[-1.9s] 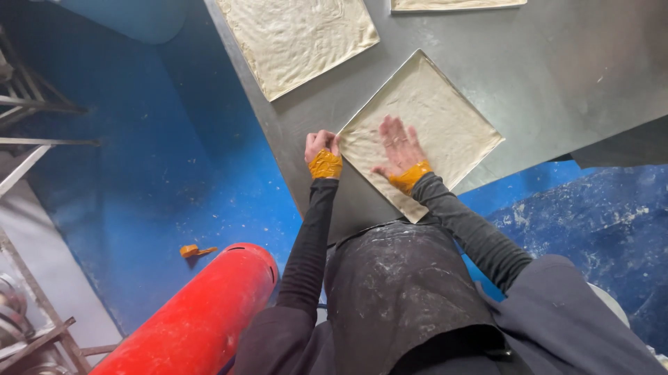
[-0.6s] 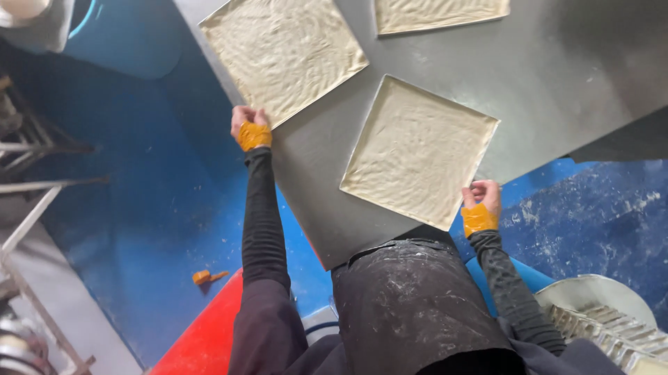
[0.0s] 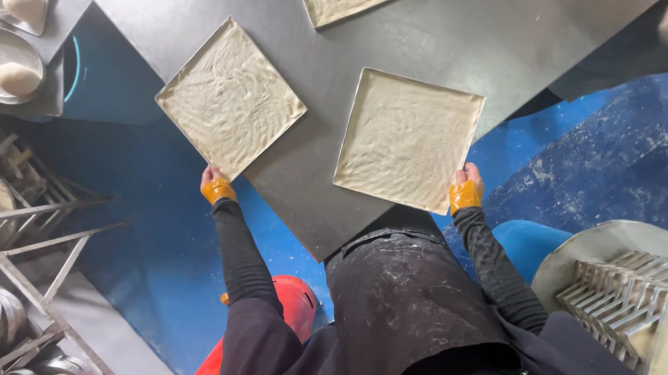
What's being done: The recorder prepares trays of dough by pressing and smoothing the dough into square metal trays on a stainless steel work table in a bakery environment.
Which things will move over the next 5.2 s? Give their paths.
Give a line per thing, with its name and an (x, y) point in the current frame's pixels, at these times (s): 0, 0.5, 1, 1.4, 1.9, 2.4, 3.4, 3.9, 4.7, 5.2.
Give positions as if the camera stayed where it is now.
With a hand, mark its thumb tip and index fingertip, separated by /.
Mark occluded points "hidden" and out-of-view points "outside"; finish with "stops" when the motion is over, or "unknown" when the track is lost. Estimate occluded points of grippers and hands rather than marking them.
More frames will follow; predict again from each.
square metal tray of dough: (409, 140) (471, 145) (606, 251) outside outside outside outside stops
square metal tray of dough: (231, 99) (244, 127) (450, 106) (567, 204) (574, 221) (576, 211) (646, 316) outside outside outside
left hand: (212, 163)/(211, 160) (232, 201)/(236, 196) (370, 140)/(372, 135) (493, 182)/(491, 178) (505, 207)/(501, 203) (509, 197)/(505, 190) (602, 260)/(602, 254) (647, 287)/(650, 282) (652, 293)/(656, 288) (654, 290)/(657, 286)
right hand: (459, 169)/(463, 162) (511, 190)/(504, 192) (585, 311)/(586, 303) outside (616, 372)/(619, 367) (601, 366)/(596, 367) outside/(613, 371) outside outside outside

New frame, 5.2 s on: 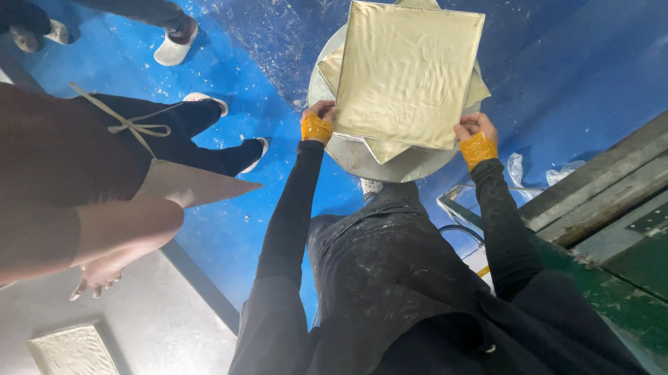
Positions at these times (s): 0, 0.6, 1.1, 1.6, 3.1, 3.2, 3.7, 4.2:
left hand: (334, 110)/(332, 103) (310, 163)/(310, 161) (291, 258)/(292, 252) outside/(248, 370) outside outside outside outside
right hand: (456, 127)/(463, 122) (469, 130)/(469, 134) (416, 194)/(419, 195) (276, 277)/(280, 274) outside/(1, 252) (2, 273)/(18, 273) (177, 361)/(188, 356) outside

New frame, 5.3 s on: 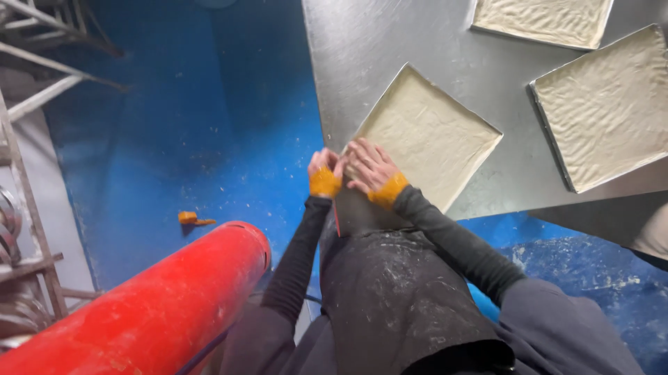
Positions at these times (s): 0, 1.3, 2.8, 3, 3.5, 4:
square metal tray of dough: (420, 144) (423, 130) (429, 130) (432, 126) stops
left hand: (344, 158)/(335, 162) (346, 146)/(340, 140) (354, 153)/(344, 140) (364, 159)/(356, 152) (361, 163)/(354, 154) (360, 167)/(356, 158)
right hand: (350, 189)/(353, 152) (352, 190)/(347, 154) (370, 205)/(359, 165) (379, 188)/(377, 148) (407, 138)/(435, 104) (380, 138)/(405, 96)

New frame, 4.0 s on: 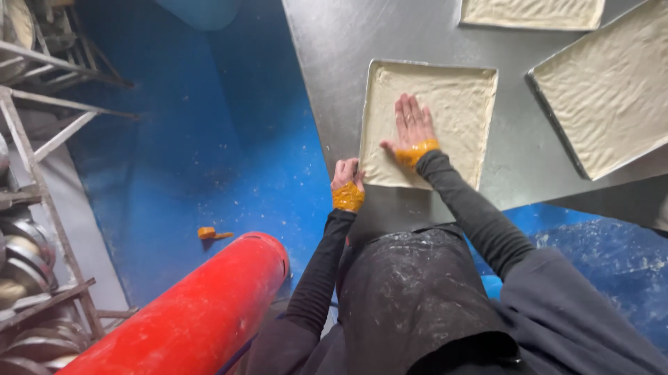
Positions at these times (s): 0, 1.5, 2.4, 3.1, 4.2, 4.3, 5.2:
square metal tray of dough: (429, 125) (429, 119) (375, 126) (386, 136) (588, 323) (592, 318) (613, 313)
square metal tray of dough: (611, 92) (653, 82) (619, 147) (564, 320) outside outside outside
left hand: (362, 176)/(357, 167) (365, 125)/(363, 123) (321, 130)/(317, 127) (336, 127)/(338, 120) (600, 285)/(592, 278) (605, 279)/(597, 272) (636, 271)/(632, 266)
right hand: (379, 144)/(400, 100) (603, 135)/(603, 136) (603, 213)/(597, 212) (531, 369)/(526, 360) outside outside outside

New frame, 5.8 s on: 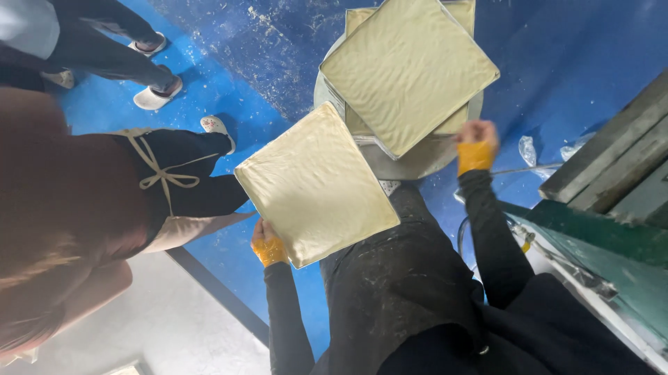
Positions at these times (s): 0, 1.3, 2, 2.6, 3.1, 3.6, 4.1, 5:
square metal tray of dough: (316, 184) (329, 164) (413, 65) (413, 64) (411, 69) (412, 68) (412, 73) hidden
left hand: (265, 220)/(266, 212) (279, 205)/(281, 198) (340, 73)/(336, 71) (345, 73)/(341, 72) (335, 137)/(338, 140) (339, 137)/(341, 138) (312, 211)/(313, 208) outside
right hand: (465, 123)/(469, 124) (504, 62)/(506, 60) (479, 78)/(475, 77) (475, 77)/(479, 76) (475, 120)/(474, 119) (470, 128)/(467, 128) (495, 119)/(497, 119) outside/(269, 374)

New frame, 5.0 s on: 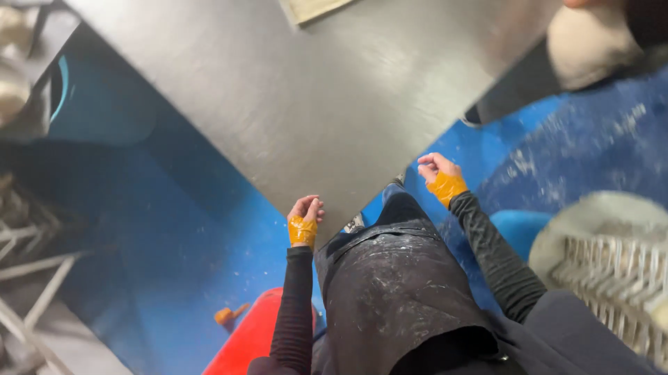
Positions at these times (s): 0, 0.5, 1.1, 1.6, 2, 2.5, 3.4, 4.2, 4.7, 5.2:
small square metal tray of dough: (318, 7) outside outside (345, 96) (358, 94) (349, 116) (300, 88) (213, 63) (205, 58) (201, 43)
left hand: (314, 200)/(315, 197) (299, 186)/(298, 191) (296, 172)/(293, 179) (279, 160)/(263, 153) (319, 149)/(312, 153) (337, 188)/(327, 187) (308, 162)/(306, 167) (234, 112)/(236, 121) (227, 108)/(229, 117) (221, 102)/(224, 109)
right hand: (420, 168)/(420, 163) outside outside (398, 49)/(387, 44) (325, 137)/(316, 100) (317, 155)/(309, 114) (322, 51)/(317, 38) outside outside outside

